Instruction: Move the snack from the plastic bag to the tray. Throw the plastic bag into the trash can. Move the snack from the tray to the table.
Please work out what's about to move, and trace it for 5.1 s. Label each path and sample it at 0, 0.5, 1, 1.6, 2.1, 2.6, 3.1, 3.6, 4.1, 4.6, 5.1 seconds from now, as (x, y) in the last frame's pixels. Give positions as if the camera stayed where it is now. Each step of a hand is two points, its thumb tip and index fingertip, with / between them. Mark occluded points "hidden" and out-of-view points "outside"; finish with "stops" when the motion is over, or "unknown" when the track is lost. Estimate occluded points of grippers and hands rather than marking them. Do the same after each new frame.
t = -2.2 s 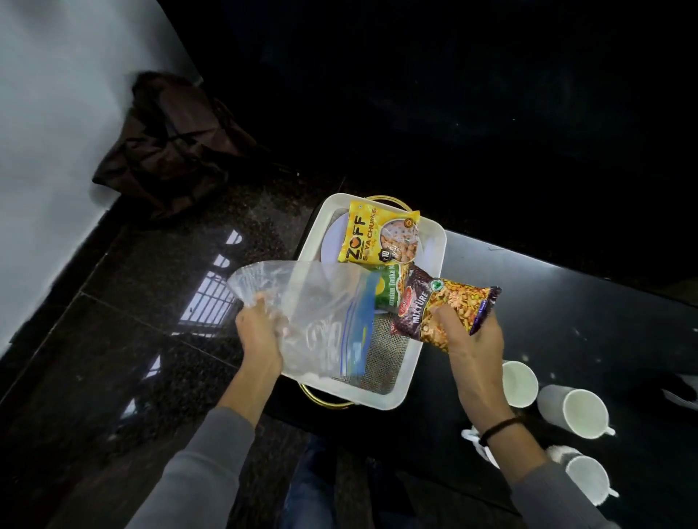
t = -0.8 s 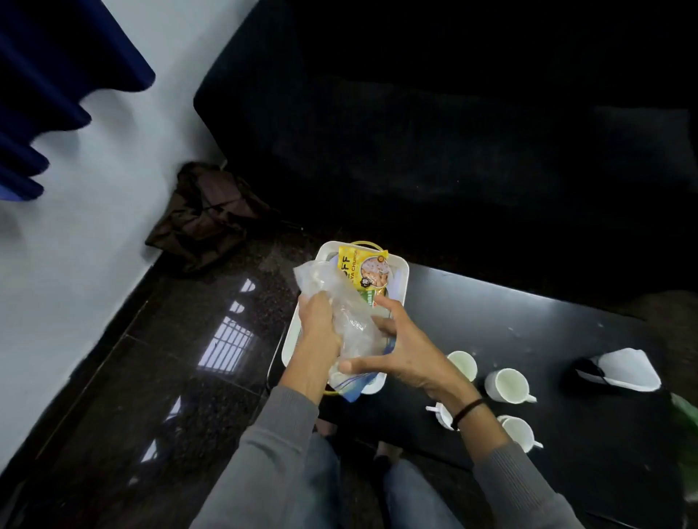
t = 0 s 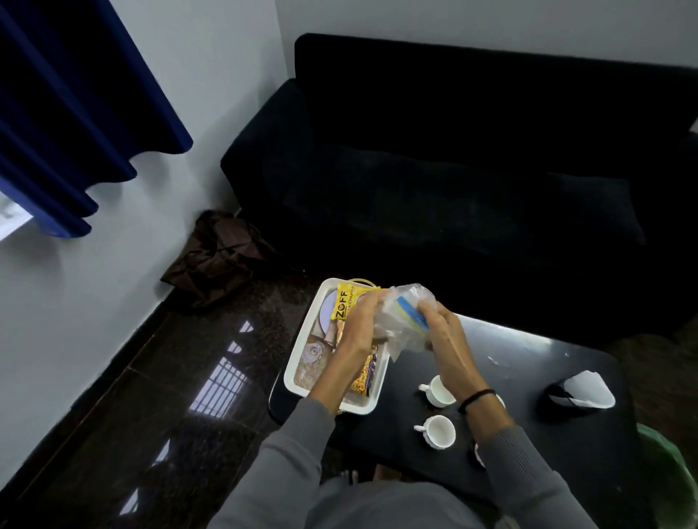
clear plastic zip bag with blue seal: (401, 319) (429, 321) (497, 353) (648, 444) (657, 480) (632, 465) (632, 465) (632, 465) hidden hidden hidden
maroon Mixture snack packet: (361, 374) (361, 374) (361, 374) (361, 374) (361, 374) (361, 374) (361, 374) (361, 374) (361, 374) (349, 368) (347, 367)
left hand: (386, 293)/(398, 296) (426, 306)/(424, 307) (498, 332)/(498, 335) outside/(682, 434) (688, 474)/(678, 471) (669, 470)/(668, 467) (678, 469)/(679, 465) (622, 426)/(627, 424) (434, 378)/(442, 377) (338, 362)/(325, 362) (349, 361)/(343, 358)
right hand: (416, 305)/(406, 314) (436, 312)/(435, 318) (508, 353)/(522, 339) outside outside (686, 488)/outside (679, 481)/(684, 479) (647, 434)/(650, 431) (452, 367)/(452, 365) (354, 367)/(357, 357) (349, 369)/(362, 352)

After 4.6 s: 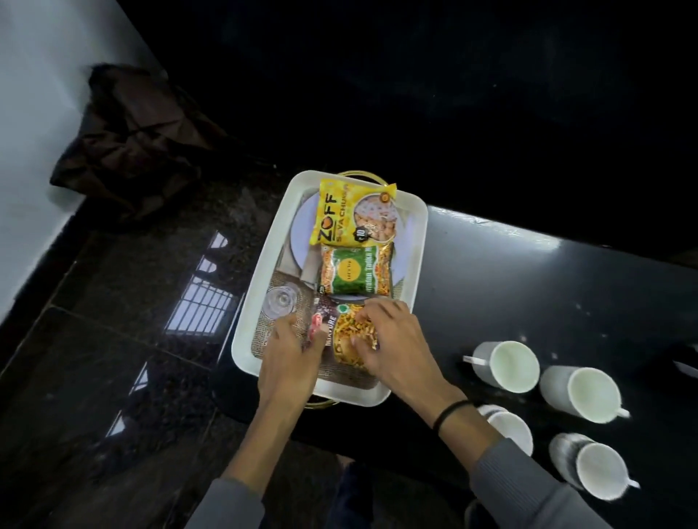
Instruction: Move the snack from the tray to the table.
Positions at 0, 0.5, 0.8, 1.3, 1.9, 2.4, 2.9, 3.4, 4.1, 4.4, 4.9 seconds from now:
maroon Mixture snack packet: (344, 332) (340, 330) (349, 314) (432, 276) (475, 256) (486, 252) stops
green Let's Try snack packet: (356, 269) (356, 269) (356, 269) (356, 269) (356, 269) (356, 269) (356, 269) (345, 285) (395, 257) (475, 254) (551, 272)
left hand: (325, 325)/(301, 322) (344, 326)/(332, 318) (341, 309)/(335, 295) (432, 272)/(415, 273) (459, 266)/(441, 242) (452, 271)/(465, 241) (388, 281)/(391, 266) (339, 286)/(338, 298) (401, 287)/(376, 252) (470, 285)/(460, 245) (533, 288)/(520, 275)
right hand: (353, 336)/(358, 315) (344, 341)/(367, 305) (342, 335)/(359, 300) (446, 259)/(427, 281) (496, 254)/(505, 255) (473, 267)/(468, 255) (408, 272)/(404, 267) (351, 293)/(363, 270) (404, 292)/(403, 267) (476, 274)/(470, 254) (549, 264)/(542, 273)

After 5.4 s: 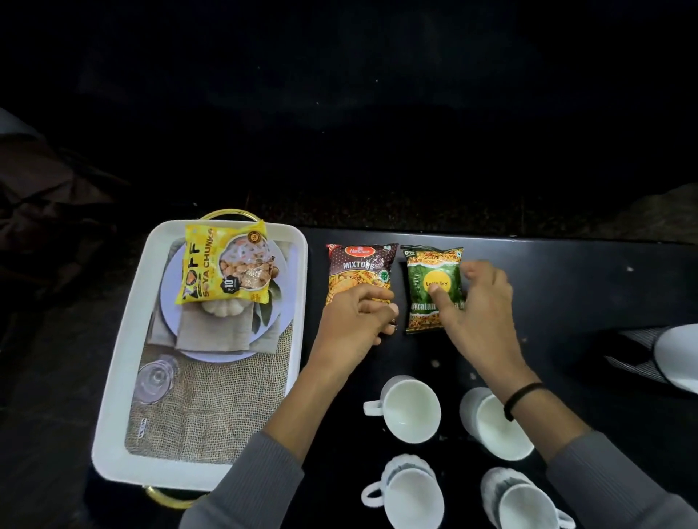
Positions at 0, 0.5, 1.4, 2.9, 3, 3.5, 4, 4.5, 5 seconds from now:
yellow Zoff soya chunks packet: (227, 262) (227, 262) (226, 262) (315, 318) (341, 314) (452, 308) (477, 312) (520, 304) (514, 300)
left hand: (395, 306)/(396, 297) (373, 316)/(375, 308) (203, 302)/(167, 299) (269, 286)/(279, 275) (297, 268)/(312, 272) (478, 295)/(457, 289) (484, 326)/(470, 307) (510, 282)/(496, 301) (459, 289)/(463, 267)
right hand: (434, 287)/(456, 271) (441, 307)/(439, 279) (234, 304)/(236, 266) (307, 352)/(314, 309) (345, 339)/(348, 307) (488, 287)/(467, 291) (494, 309)/(475, 321) (539, 300)/(544, 298) (515, 309)/(508, 273)

